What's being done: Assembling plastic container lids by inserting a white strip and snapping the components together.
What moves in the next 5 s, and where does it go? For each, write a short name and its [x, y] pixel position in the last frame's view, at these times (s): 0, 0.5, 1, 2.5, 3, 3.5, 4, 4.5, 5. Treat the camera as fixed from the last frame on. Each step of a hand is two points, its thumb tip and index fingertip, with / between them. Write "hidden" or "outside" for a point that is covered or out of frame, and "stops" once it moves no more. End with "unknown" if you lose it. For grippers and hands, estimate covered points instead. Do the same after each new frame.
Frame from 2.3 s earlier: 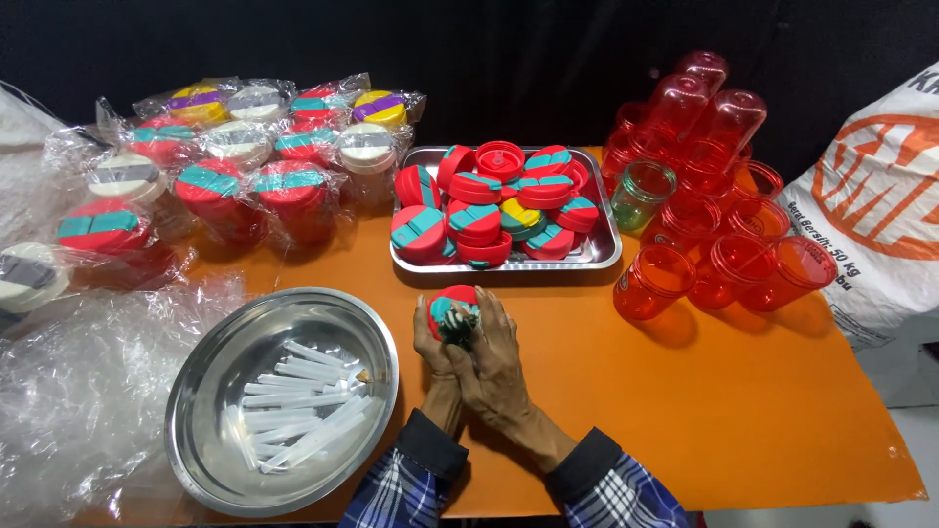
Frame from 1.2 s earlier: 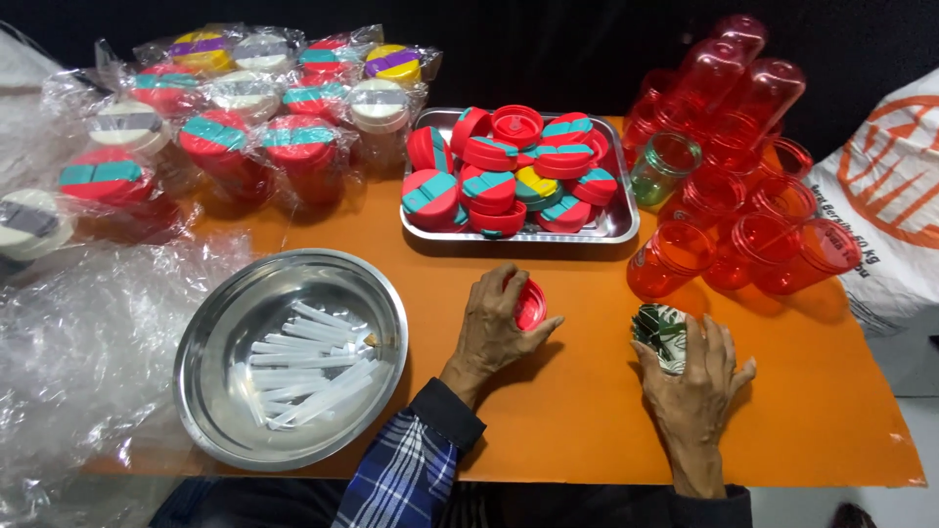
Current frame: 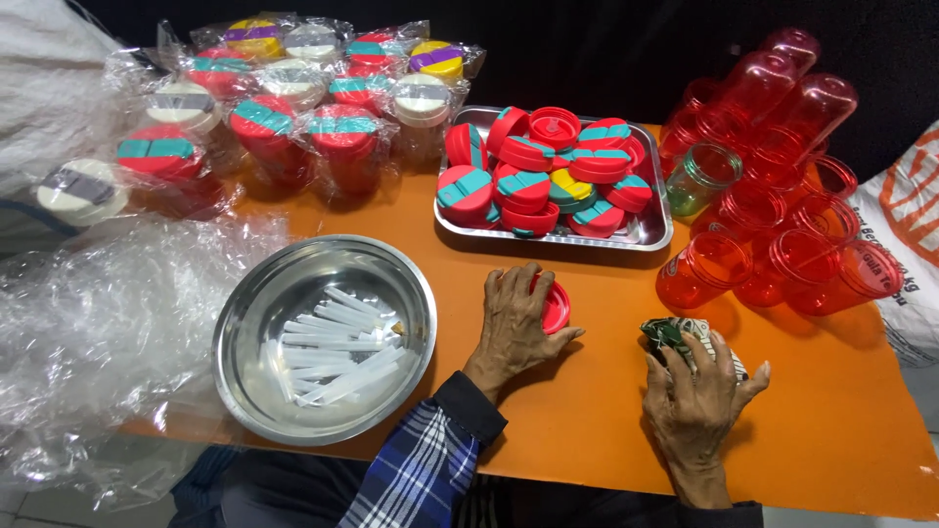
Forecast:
red lid with teal flaps: [549, 308] [541, 306] [539, 310] [539, 310] [539, 310] [539, 310] [533, 292] stops
translucent white straw: hidden hidden hidden hidden [403, 248] [581, 254] [562, 269] [552, 274] [551, 275]
left hand: [580, 332]/[550, 275] [535, 308]/[531, 289] [488, 377]/[489, 363] [348, 348]/[345, 298] [372, 310]/[335, 247] [570, 352]/[524, 287] [553, 308]/[536, 275] [538, 297]/[535, 283] [538, 296]/[538, 285]
right hand: [658, 358]/[666, 352] [552, 389]/[556, 376] [511, 372]/[505, 357] [376, 308]/[379, 300] [417, 278]/[412, 249] [567, 264]/[569, 255] [548, 280]/[548, 268] [541, 281]/[540, 270] [540, 282]/[540, 270]

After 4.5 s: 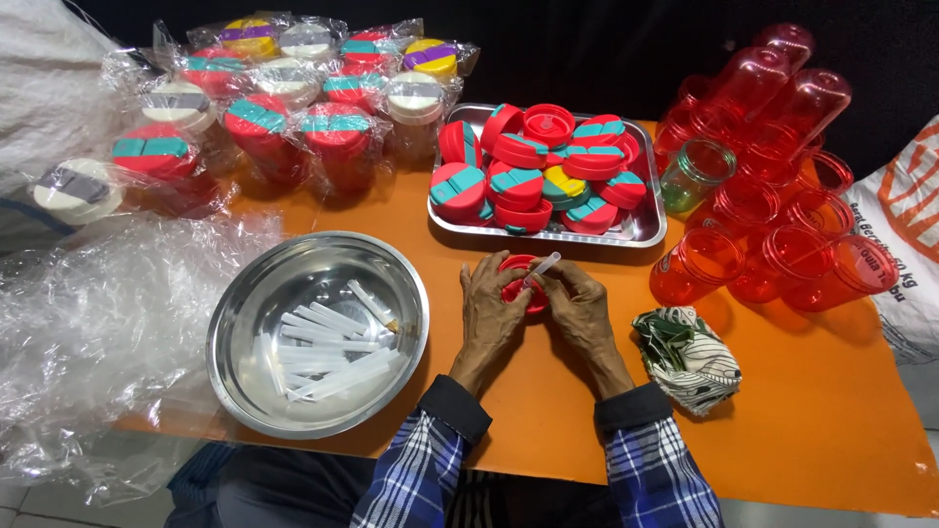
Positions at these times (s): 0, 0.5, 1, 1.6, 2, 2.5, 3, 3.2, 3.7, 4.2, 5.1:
green and white patterned cloth: [685, 358] [685, 358] [685, 358] [685, 358] [685, 358] [685, 358] [685, 358] [685, 358] [685, 358] [685, 358] [537, 342]
translucent white straw: [541, 268] [541, 270] [539, 270] [536, 270] [532, 272] [537, 272] [538, 274] [538, 274] [537, 271] [531, 276] [521, 249]
left hand: [530, 293]/[527, 278] [529, 291]/[529, 280] [527, 291]/[530, 282] [524, 292]/[529, 288] [524, 295]/[527, 291] [527, 289]/[528, 292] [524, 294]/[526, 290] [524, 296]/[526, 289] [524, 291]/[528, 283] [550, 308]/[513, 261] [528, 301]/[498, 254]
right hand: [531, 275]/[530, 265] [530, 276]/[530, 265] [528, 276]/[530, 270] [526, 277]/[534, 278] [523, 284]/[523, 266] [527, 281]/[531, 279] [524, 279]/[533, 281] [524, 280]/[534, 281] [524, 280]/[533, 275] [571, 300]/[578, 281] [529, 363]/[535, 345]

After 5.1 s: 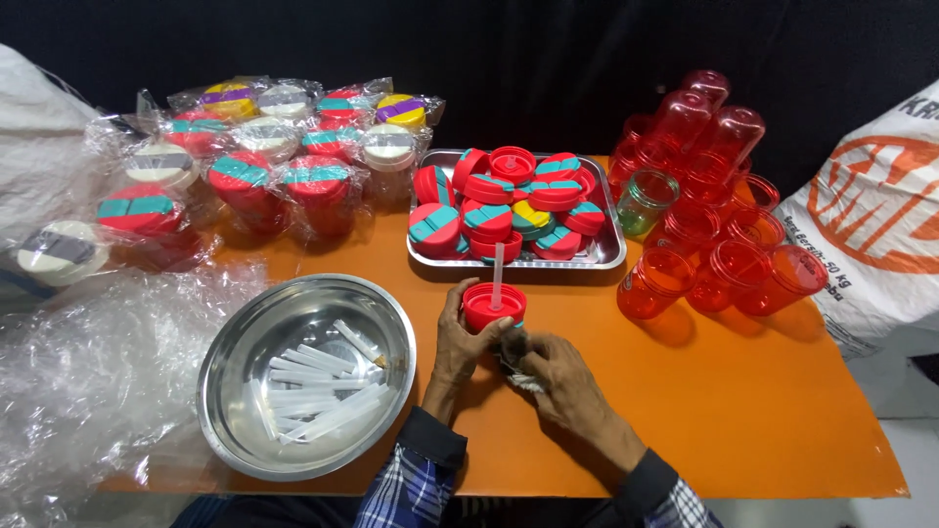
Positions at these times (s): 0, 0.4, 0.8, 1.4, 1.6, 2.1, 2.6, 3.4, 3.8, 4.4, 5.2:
green and white patterned cloth: [519, 359] [569, 280] [552, 278] [533, 285] [540, 286] [508, 280] [554, 262] [530, 284] [545, 297] [573, 272] [567, 262]
translucent white straw: [497, 274] [486, 261] [518, 278] [520, 282] [529, 282] [525, 271] [521, 281] [518, 271] [521, 272] [534, 278] [532, 278]
left hand: [507, 320]/[476, 280] [474, 295]/[473, 282] [469, 287]/[493, 290] [474, 283]/[501, 286] [481, 287]/[498, 287] [503, 302]/[476, 266] [505, 305]/[478, 271] [461, 278]/[500, 293] [477, 288]/[494, 281] [514, 315]/[488, 274] [517, 312]/[486, 275]
right hand: [513, 381]/[517, 363] [560, 272]/[566, 269] [548, 286]/[555, 256] [536, 287]/[533, 273] [549, 286]/[548, 272] [521, 301]/[506, 289] [556, 278]/[549, 264] [537, 294]/[534, 282] [538, 297]/[544, 283] [582, 269]/[583, 261] [575, 278]/[574, 260]

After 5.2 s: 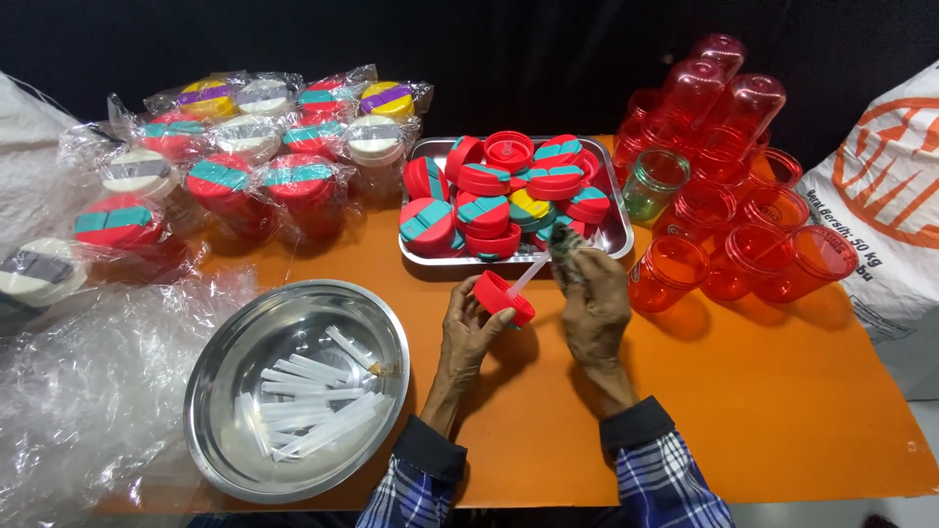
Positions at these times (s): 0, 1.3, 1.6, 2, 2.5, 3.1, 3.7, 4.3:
red lid with teal flaps: [503, 299] [518, 322] stops
green and white patterned cloth: [566, 257] [655, 369] [637, 365] [629, 364] [624, 362] [625, 375] stops
translucent white straw: [530, 274] [523, 310] stops
left hand: [515, 312]/[481, 273] [541, 357]/[496, 286] [539, 355]/[502, 293] [541, 356]/[500, 291] [540, 355]/[501, 291] [542, 355]/[500, 290] [542, 356]/[500, 290] [541, 358]/[506, 296]
right hand: [575, 273]/[574, 255] [677, 364]/[693, 351] [643, 375]/[653, 357] [647, 395]/[675, 358] [639, 406]/[669, 352] [601, 416]/[630, 357] [596, 410]/[618, 357] [593, 405]/[605, 360]

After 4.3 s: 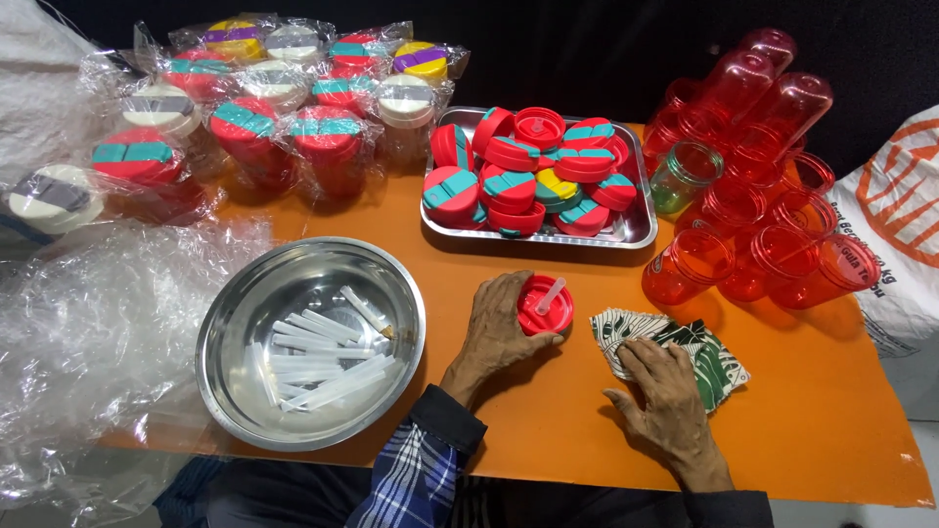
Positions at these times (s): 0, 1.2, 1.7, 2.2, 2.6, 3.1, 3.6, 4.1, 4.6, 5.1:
red lid with teal flaps: [544, 305] [547, 306] [547, 306] [547, 306] [547, 306] [547, 306] [547, 306] [547, 306] [541, 302] [608, 274]
green and white patterned cloth: [669, 356] [724, 414] stops
translucent white straw: [550, 295] [553, 294] [553, 294] [553, 294] [553, 294] [553, 294] [553, 294] [553, 294] [550, 290] [614, 268]
translucent red cup: [687, 267] [687, 267] [682, 265] [663, 268] [661, 267] [662, 269] [621, 342] [521, 367] [501, 347] [514, 316]
left hand: [559, 340]/[530, 274] [545, 311]/[522, 269] [537, 304]/[524, 271] [568, 350]/[530, 272] [561, 341]/[528, 274] [563, 345]/[528, 272] [592, 415]/[541, 309] [546, 393]/[503, 329] [535, 367]/[477, 312] [543, 340]/[491, 287]
right hand: [607, 391]/[623, 349] [681, 297]/[757, 268] [658, 266]/[731, 238] [640, 273]/[708, 235] [640, 272]/[705, 235] [644, 272]/[706, 237] [598, 381]/[687, 307] [587, 357]/[589, 308] [522, 322]/[555, 268] [566, 296]/[637, 240]

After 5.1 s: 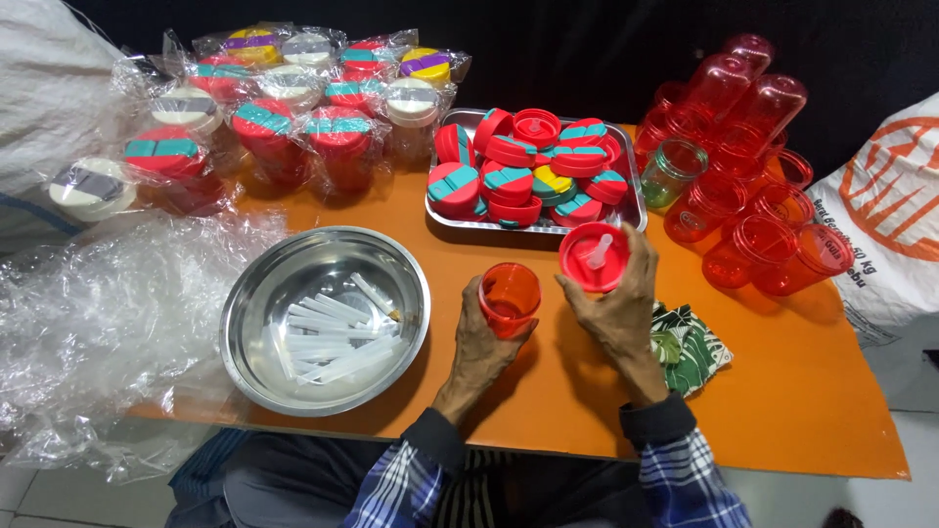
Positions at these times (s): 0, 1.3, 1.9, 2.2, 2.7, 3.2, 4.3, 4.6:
red lid with teal flaps: [594, 257] [573, 293] [615, 259] [576, 258] [538, 256] [529, 263] [531, 259] [534, 272]
translucent white straw: [600, 251] [528, 277] [554, 253] [536, 276] hidden hidden hidden hidden
translucent red cup: [509, 299] [516, 293] [516, 293] [522, 289] [525, 283] [528, 288] stops
left hand: [537, 321]/[489, 273] [609, 337]/[563, 271] [526, 316]/[485, 279] [566, 320]/[492, 261] [558, 293]/[517, 249] stops
right hand: [558, 280]/[622, 227] [571, 333]/[586, 227] [581, 304]/[606, 203] [560, 306]/[567, 208] [533, 297]/[529, 224] [522, 302]/[521, 238] [501, 274]/[548, 245] [559, 308]/[508, 235]

